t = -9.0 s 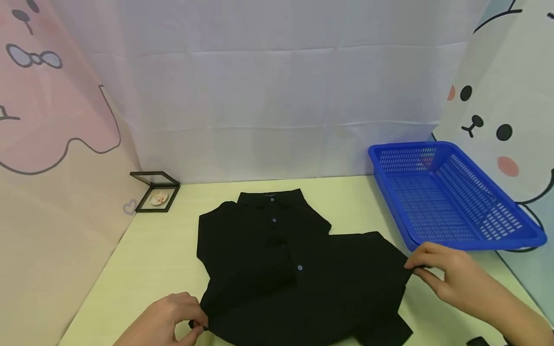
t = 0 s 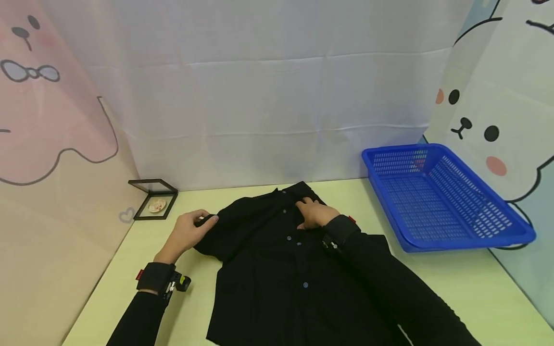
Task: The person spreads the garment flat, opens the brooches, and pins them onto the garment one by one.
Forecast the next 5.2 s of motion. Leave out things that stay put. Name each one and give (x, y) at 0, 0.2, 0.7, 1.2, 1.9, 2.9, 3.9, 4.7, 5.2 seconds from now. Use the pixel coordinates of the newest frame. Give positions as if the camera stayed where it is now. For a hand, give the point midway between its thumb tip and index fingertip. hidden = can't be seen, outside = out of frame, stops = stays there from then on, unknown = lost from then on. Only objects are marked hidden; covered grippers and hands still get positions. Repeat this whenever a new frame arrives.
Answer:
left hand: (213, 223) (205, 237) (194, 232) (210, 230) (207, 241) (178, 254) (164, 244) (224, 262) (170, 277)

